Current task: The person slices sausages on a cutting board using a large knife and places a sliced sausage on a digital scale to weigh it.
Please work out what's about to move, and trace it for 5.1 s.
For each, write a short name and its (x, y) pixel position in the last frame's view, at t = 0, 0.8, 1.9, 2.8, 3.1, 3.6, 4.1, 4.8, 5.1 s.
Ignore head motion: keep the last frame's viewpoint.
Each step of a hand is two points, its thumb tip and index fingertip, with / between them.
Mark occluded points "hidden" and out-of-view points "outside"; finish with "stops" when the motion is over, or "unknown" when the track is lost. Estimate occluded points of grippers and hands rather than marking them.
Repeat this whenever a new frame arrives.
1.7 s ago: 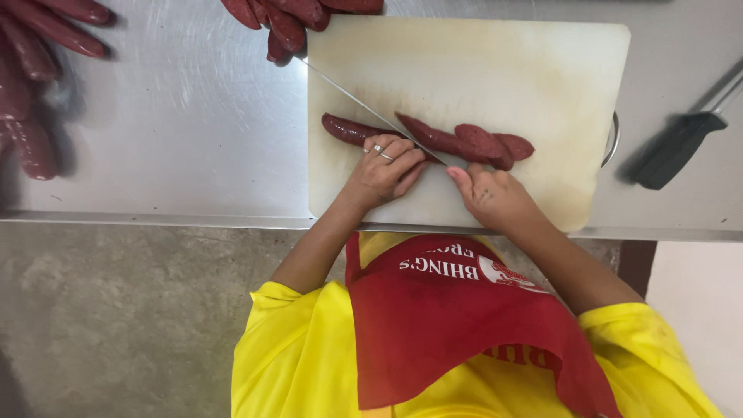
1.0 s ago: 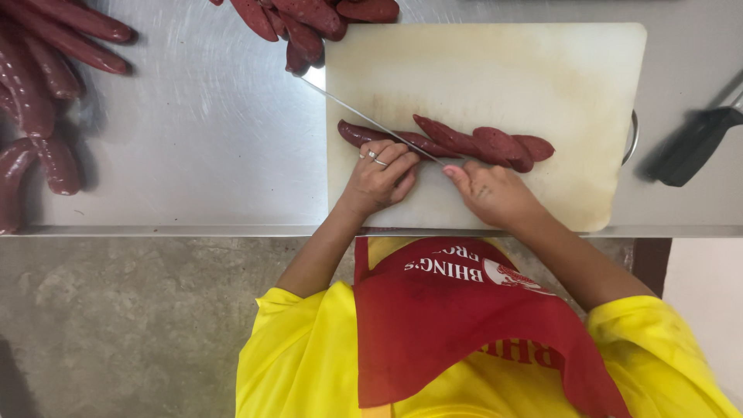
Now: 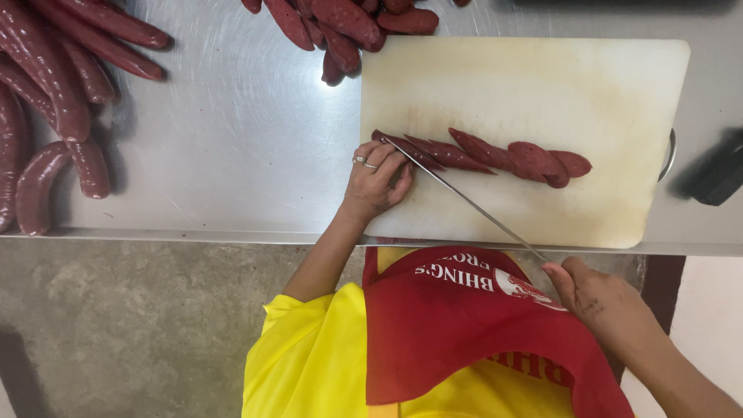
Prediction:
large kitchen knife: (478, 209) (519, 222) (532, 4) (563, 31) (557, 42) (581, 72) (635, 74) (547, 149) (540, 142)
dark red sausage: (478, 157) (439, 143) hidden hidden hidden hidden hidden hidden hidden
dark red sausage: hidden hidden hidden hidden hidden outside (227, 80) (407, 142) (399, 148)
left hand: (406, 166)/(405, 156) (358, 125)/(349, 108) unknown
right hand: (545, 272)/(561, 274) (582, 260)/(573, 297) (546, 53)/(515, 100) (557, 116)/(511, 144) (551, 144)/(511, 167) (572, 165)/(532, 183) (617, 181)/(570, 197) (596, 224)/(578, 241) (587, 227)/(578, 238)

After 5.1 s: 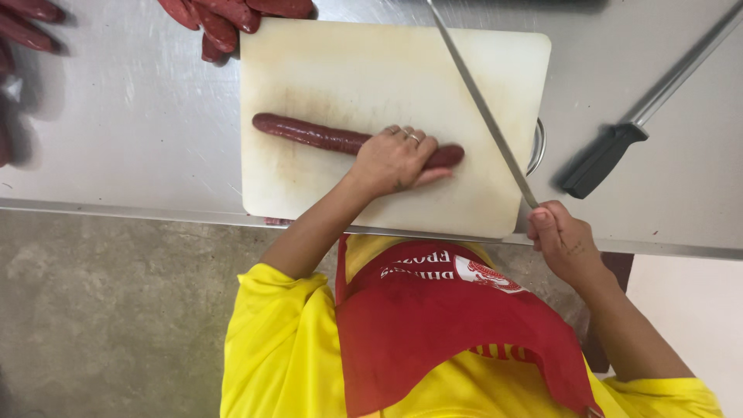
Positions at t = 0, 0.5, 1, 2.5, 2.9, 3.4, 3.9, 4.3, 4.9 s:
large kitchen knife: (493, 130) (491, 189) (462, 171) (398, 139) (492, 203) (399, 143) (377, 136) (470, 194) (428, 175)
dark red sausage: (358, 142) (360, 146) (354, 144) (376, 144) (385, 144) (397, 145) (398, 140) (418, 138) (432, 142)
left hand: (447, 168)/(425, 141) (438, 169)/(429, 166) (427, 168)/(422, 163) (419, 170)/(414, 161) (396, 163)/(399, 156) (386, 165)/(390, 158) (386, 161)/(385, 153) (380, 160)/(376, 150) (377, 164)/(375, 151)
right hand: (539, 210)/(534, 221) (555, 228)/(563, 234) (527, 215)/(539, 212) (462, 182)/(476, 190) (558, 252)/(564, 243) (467, 192)/(472, 185) (446, 175)/(458, 171) (531, 231)/(548, 231) (494, 222)/(500, 218)

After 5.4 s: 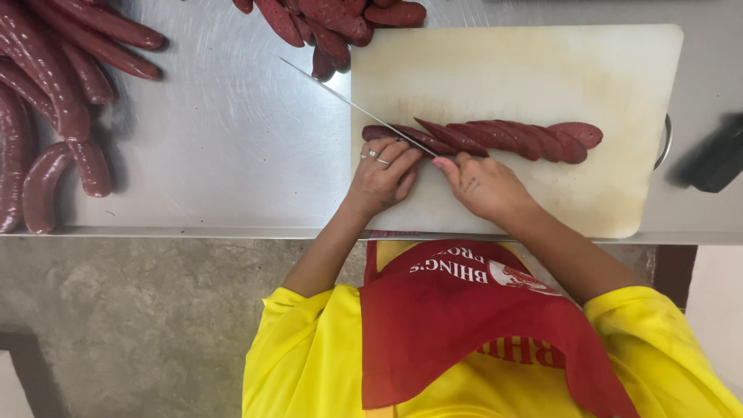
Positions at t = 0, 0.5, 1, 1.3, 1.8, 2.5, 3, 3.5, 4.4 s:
large kitchen knife: (387, 125) (434, 160) (476, 193) (581, 179) (472, 149) outside outside outside (586, 48)
dark red sausage: (478, 138) (480, 136) (458, 134) (461, 141) (395, 74) hidden hidden hidden hidden
left hand: (415, 166)/(419, 152) (401, 153)/(398, 141) (363, 132)/(350, 114) (401, 97)/(409, 81) (431, 86)/(358, 58) (506, 117)/(517, 85) unknown
right hand: (452, 171)/(470, 179) (491, 209)/(506, 209) (536, 223)/(543, 243) (620, 217)/(591, 256) (499, 154)/(503, 198) (534, 7)/(488, 52) (496, 29)/(465, 68) (484, 80)/(462, 107) (593, 150)/(560, 167)

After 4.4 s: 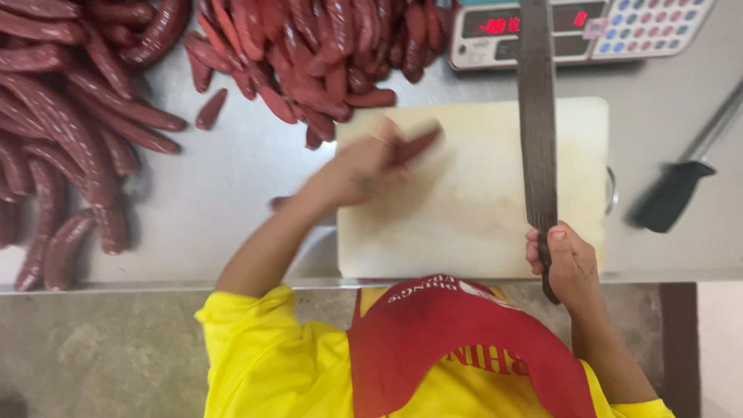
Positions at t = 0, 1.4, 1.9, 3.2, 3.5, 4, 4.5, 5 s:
large kitchen knife: (540, 145) (472, 206) (407, 183) (392, 185) (462, 215) (374, 184) (443, 213) (450, 225)
dark red sausage: (366, 166) (385, 195) (386, 195) (399, 189) (412, 189) (412, 188) (424, 191) (432, 189)
left hand: (397, 175)/(387, 134) (441, 211)/(434, 205) (435, 211)/(427, 203) (412, 206)/(405, 200) (400, 207)/(394, 202) (395, 211)/(392, 205) (392, 207)/(383, 201) (383, 210)/(376, 202)
right hand: (558, 227)/(533, 239) (540, 243)/(549, 239) (475, 212)/(489, 215) (451, 216)/(470, 215) (527, 246)/(533, 241) (443, 213)/(460, 217) (501, 246)/(517, 241) (512, 262)/(529, 258)

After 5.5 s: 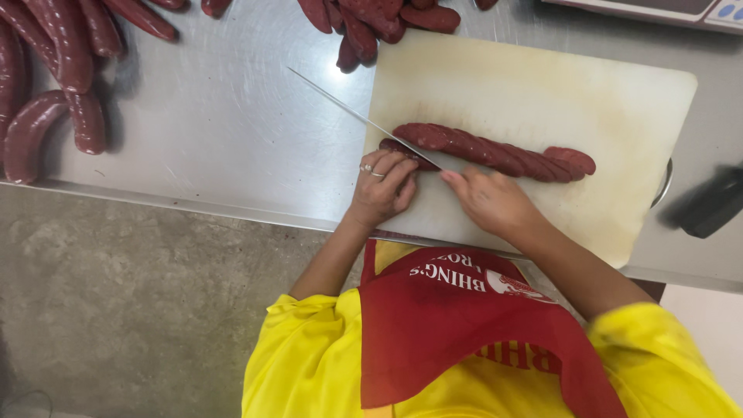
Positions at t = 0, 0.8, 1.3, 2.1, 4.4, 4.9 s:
large kitchen knife: (389, 135) (390, 138) (587, 185) (511, 8) outside outside
left hand: (412, 175)/(416, 162) (408, 163)/(403, 155) (462, 115)/(463, 107) outside outside unknown
right hand: (457, 187)/(462, 182) (446, 172)/(462, 189) (617, 239)/(587, 271) (542, 49)/(504, 97) (635, 199)/(584, 193) (678, 220)/(623, 216)

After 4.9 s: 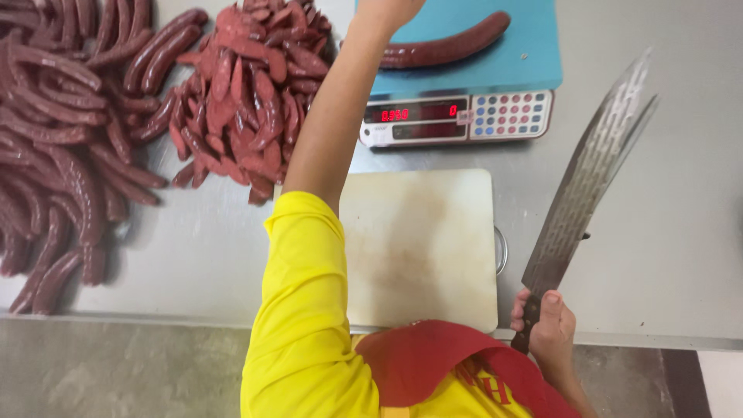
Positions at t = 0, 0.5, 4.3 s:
large kitchen knife: (575, 203) (596, 197) (619, 261)
dark red sausage: (432, 52) (421, 37) (442, 41)
right hand: (556, 292)/(525, 298) (564, 294)/(530, 298) (585, 321)/(543, 314)

